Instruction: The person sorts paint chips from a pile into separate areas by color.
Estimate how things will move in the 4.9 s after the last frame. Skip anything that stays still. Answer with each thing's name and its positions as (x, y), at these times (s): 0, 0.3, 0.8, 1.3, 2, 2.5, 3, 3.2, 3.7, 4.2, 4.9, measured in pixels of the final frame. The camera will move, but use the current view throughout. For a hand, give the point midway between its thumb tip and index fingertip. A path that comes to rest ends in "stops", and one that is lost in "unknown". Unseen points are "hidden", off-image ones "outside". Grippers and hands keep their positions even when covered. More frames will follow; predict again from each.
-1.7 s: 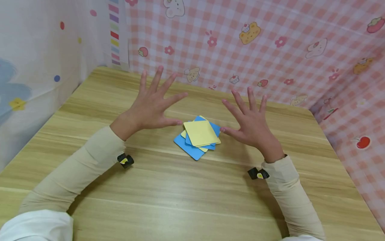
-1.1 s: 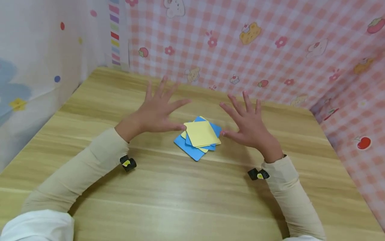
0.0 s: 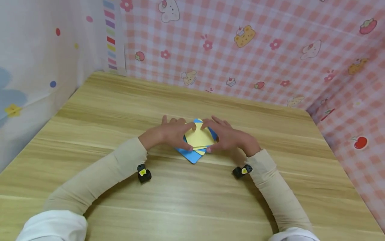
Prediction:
yellow paint chip: (199, 135) (200, 128) (172, 116) (143, 129) (132, 138) stops
blue paint chip: (208, 131) (208, 131) (208, 131) (208, 131) (208, 131) (208, 131) (208, 131) (208, 131) (208, 131) (197, 135) (206, 124)
left hand: (193, 138) (194, 130) (164, 120) (139, 133) (132, 140) (137, 137) (173, 128) (185, 128) (197, 133) (197, 135) (206, 125)
right hand: (203, 138) (204, 133) (179, 124) (152, 134) (149, 143) (152, 138) (190, 126) (206, 124) (209, 132) (204, 138) (213, 128)

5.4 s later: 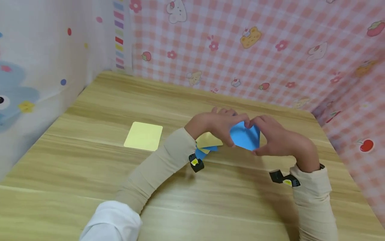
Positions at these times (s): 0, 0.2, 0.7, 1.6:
blue paint chip: (245, 135) (252, 141) (243, 151) (241, 150)
left hand: (238, 136) (244, 142) (238, 148) (233, 127)
right hand: (245, 139) (251, 144) (243, 152) (234, 128)

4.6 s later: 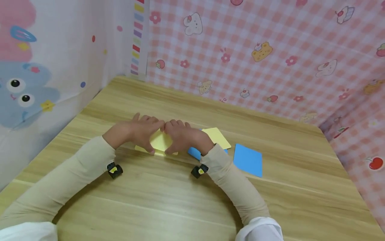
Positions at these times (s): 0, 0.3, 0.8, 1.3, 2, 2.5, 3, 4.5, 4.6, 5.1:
yellow paint chip: (162, 141) (163, 143) (176, 145) stops
yellow paint chip: (215, 139) (215, 139) (215, 139) (215, 139) (216, 142) (216, 141) (216, 130) (162, 139) (162, 140) (168, 139)
left hand: (160, 141) (161, 142) (172, 133) (211, 131) (213, 141) (213, 142) (211, 133) (163, 140) (164, 139) (179, 124)
right hand: (165, 141) (163, 142) (173, 132) (210, 132) (215, 142) (212, 142) (214, 133) (165, 140) (166, 139) (182, 123)

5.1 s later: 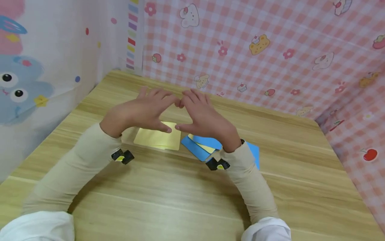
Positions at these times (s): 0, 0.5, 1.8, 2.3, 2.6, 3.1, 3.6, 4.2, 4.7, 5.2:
blue paint chip: (208, 141) (208, 141) (221, 126) (244, 133) (258, 141) (251, 152) (251, 153) (254, 157) stops
yellow paint chip: (203, 146) (203, 146) (203, 146) (203, 146) (203, 146) (203, 146) (203, 146) (203, 146) (203, 146) (211, 138)
left hand: (176, 119) (208, 120) (205, 130) (226, 135) (237, 143) (233, 153) (235, 147) (216, 124) (204, 127) (201, 140)
right hand: (179, 118) (212, 120) (219, 133) (240, 138) (251, 145) (246, 157) (246, 153) (234, 132) (218, 132) (207, 144)

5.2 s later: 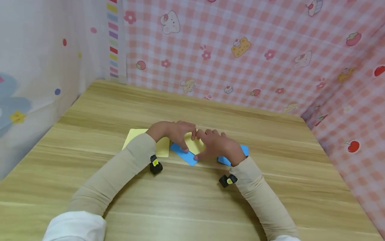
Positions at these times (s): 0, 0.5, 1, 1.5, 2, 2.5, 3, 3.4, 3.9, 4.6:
yellow paint chip: (193, 143) (200, 130) (191, 126) (150, 120) (149, 144) stops
blue paint chip: (186, 153) (186, 153) (186, 153) (186, 153) (186, 153) (186, 153) (186, 153) (186, 153) (189, 146) (190, 143)
left hand: (190, 145) (194, 133) (188, 128) (153, 123) (150, 144) (153, 134) (162, 128) (185, 132) (183, 142) (181, 144)
right hand: (195, 148) (200, 135) (194, 131) (161, 126) (155, 145) (159, 135) (175, 126) (206, 129) (197, 147) (203, 141)

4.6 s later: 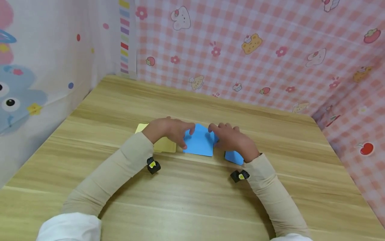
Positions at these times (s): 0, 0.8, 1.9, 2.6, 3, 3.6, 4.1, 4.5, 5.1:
blue paint chip: (199, 140) (199, 139) (231, 132) (240, 149) stops
blue paint chip: (214, 139) (214, 139) (214, 139) (214, 139) (214, 139) (214, 139) (201, 139) (206, 129) (194, 121)
left hand: (189, 141) (192, 140) (225, 132) (234, 145) (217, 123) (201, 131) (198, 139) (199, 132) (190, 124)
right hand: (210, 138) (206, 137) (234, 130) (245, 143) (246, 126) (211, 134) (201, 142) (206, 132) (201, 126)

